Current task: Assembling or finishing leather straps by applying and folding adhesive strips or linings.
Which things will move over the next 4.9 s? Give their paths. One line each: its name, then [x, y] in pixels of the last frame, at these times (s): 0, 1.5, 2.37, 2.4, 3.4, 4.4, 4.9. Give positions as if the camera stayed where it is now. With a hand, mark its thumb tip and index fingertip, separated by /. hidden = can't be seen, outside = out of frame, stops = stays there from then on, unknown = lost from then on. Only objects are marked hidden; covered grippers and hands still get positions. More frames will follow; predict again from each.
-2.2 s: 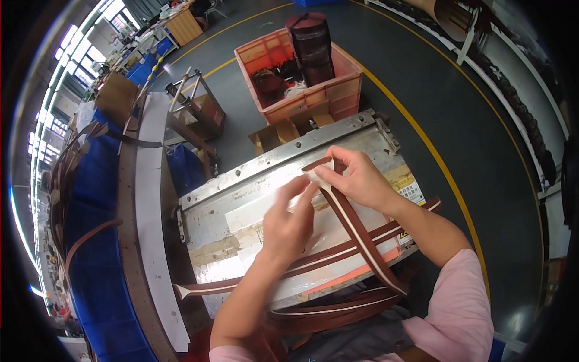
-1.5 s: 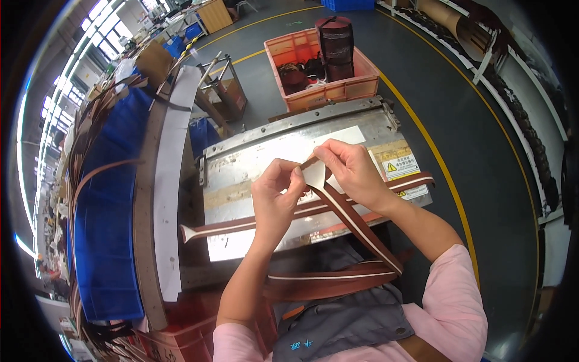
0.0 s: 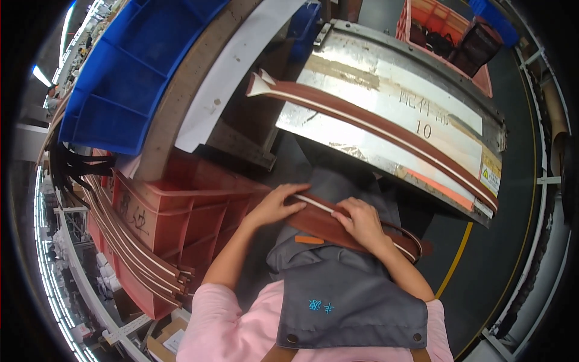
brown leather strap with white lining: [324, 207] [406, 175] [428, 185] [428, 184] [447, 183] [451, 185] [461, 190]
left hand: [305, 207]/[308, 184] [427, 116]/[443, 96] [441, 110]/[454, 100] [441, 110]/[455, 99] [439, 109]/[453, 95] [440, 116]/[463, 102] [456, 94]/[452, 98]
right hand: [336, 214]/[341, 209] [446, 108]/[445, 85] [459, 119]/[462, 105] [459, 119]/[461, 105] [460, 114]/[460, 102] [471, 105]/[474, 103] [464, 102]/[462, 109]

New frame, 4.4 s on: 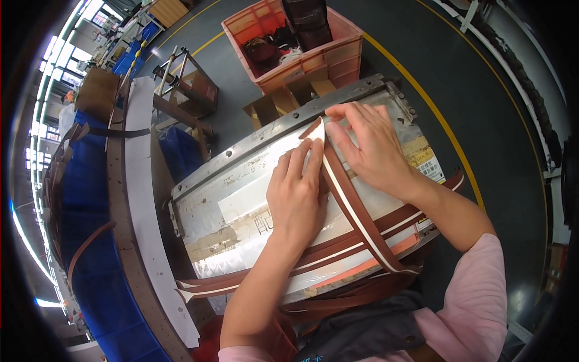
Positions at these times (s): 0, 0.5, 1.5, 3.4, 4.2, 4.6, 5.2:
brown leather strap with white lining: [375, 243] [391, 237] [402, 248] [312, 266] stops
brown leather strap with white lining: hidden hidden hidden [335, 268] [336, 258] [343, 254] [344, 252]
left hand: [313, 179]/[319, 142] [299, 154]/[303, 157] [307, 156]/[309, 160] [308, 210]/[320, 178] [298, 176]/[298, 146] [299, 171]/[302, 145] [297, 168]/[302, 142]
right hand: [328, 135]/[331, 123] [317, 147]/[325, 147] [313, 143]/[321, 149] [336, 178]/[314, 165] [328, 154]/[308, 145] [325, 153]/[313, 141] [328, 156]/[310, 138]

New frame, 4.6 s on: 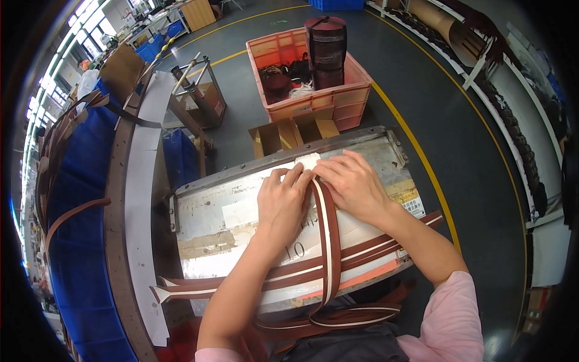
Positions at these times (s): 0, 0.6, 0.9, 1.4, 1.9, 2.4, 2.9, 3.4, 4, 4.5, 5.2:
brown leather strap with white lining: [331, 271] [332, 269] [336, 267] [336, 266] [334, 270] [329, 270] [331, 272] [343, 287] [335, 331] [345, 342] [274, 278]
left hand: [303, 193]/[310, 170] [301, 190]/[311, 168] [300, 194]/[312, 170] [299, 194]/[309, 168] [297, 196]/[310, 169] [295, 197]/[310, 169] [299, 198]/[317, 171] [298, 189]/[303, 187] [279, 268]/[280, 265] [303, 300]/[301, 294] [155, 297]/[155, 293]
right hand: [329, 181]/[321, 169] [329, 184]/[318, 166] [327, 180]/[318, 168] [327, 182]/[318, 168] [329, 178]/[319, 168] [332, 178]/[322, 169] [330, 163]/[334, 152] [318, 194]/[323, 188] [295, 259]/[293, 259] [302, 287]/[301, 280] [470, 191]/[457, 176]

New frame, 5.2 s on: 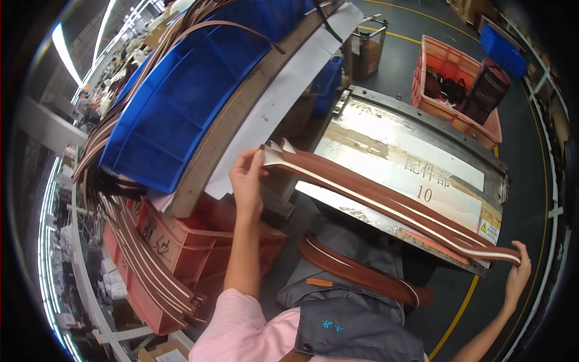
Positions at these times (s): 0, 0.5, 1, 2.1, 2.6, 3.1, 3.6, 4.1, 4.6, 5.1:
brown leather strap with white lining: [391, 205] [429, 250] [425, 307] [395, 205] [373, 190] [389, 198] [389, 194] [386, 195] stops
left hand: [258, 151]/[258, 148] [313, 182]/[318, 176] [382, 224]/[397, 221] [269, 145]/[270, 136] [269, 144]/[272, 135] [270, 150]/[271, 147] [255, 143]/[255, 142] [268, 146]/[267, 143] [266, 216]/[261, 220] [306, 271]/[310, 254]
right hand: [519, 262]/[520, 243] [475, 313]/[481, 304] [402, 237]/[411, 233] [515, 263]/[522, 252] [370, 189]/[367, 168] [280, 150]/[282, 148] [282, 149]/[284, 148] [282, 148]/[283, 147] [286, 200]/[296, 194] [343, 281]/[345, 272]

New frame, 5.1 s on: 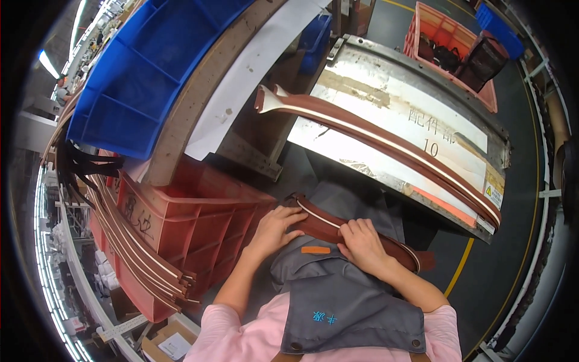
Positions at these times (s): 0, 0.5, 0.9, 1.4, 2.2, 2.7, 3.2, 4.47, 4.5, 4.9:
brown leather strap with wide white gap: [330, 223] [379, 226] [432, 187] [397, 177] [425, 182] [442, 193] [449, 190] [455, 186] stops
left hand: [302, 234]/[306, 214] [287, 134]/[290, 116] [428, 169]/[445, 162] [418, 93]/[443, 82] [432, 118]/[446, 106] [444, 120]/[452, 106] [444, 114]/[455, 106] stops
right hand: [343, 243]/[346, 234] [397, 293]/[409, 295] [475, 145]/[474, 114] [444, 114]/[443, 107] [459, 116]/[453, 98] [458, 127]/[458, 110] [460, 121]/[462, 109] [463, 126]/[464, 115] stops

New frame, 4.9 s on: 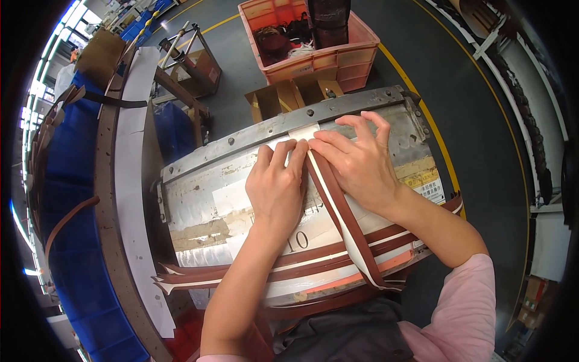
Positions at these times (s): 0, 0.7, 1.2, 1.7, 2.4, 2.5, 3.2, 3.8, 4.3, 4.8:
brown leather strap with wide white gap: [356, 243] [353, 243] [344, 247] [357, 251] [376, 307] [375, 306] [338, 319] outside outside outside
left hand: [296, 167]/[305, 144] [293, 168]/[301, 140] [292, 171]/[303, 139] [293, 178]/[309, 143] [274, 239]/[282, 237] [274, 242]/[282, 241] [277, 284]/[272, 286] outside outside [157, 357]/[164, 359]
right hand: [326, 156]/[318, 141] [327, 154]/[316, 141] [331, 157]/[318, 143] [321, 136]/[323, 129] [290, 226]/[298, 218] [288, 227]/[295, 219] [294, 275]/[289, 266] [386, 337]/[376, 333] outside outside

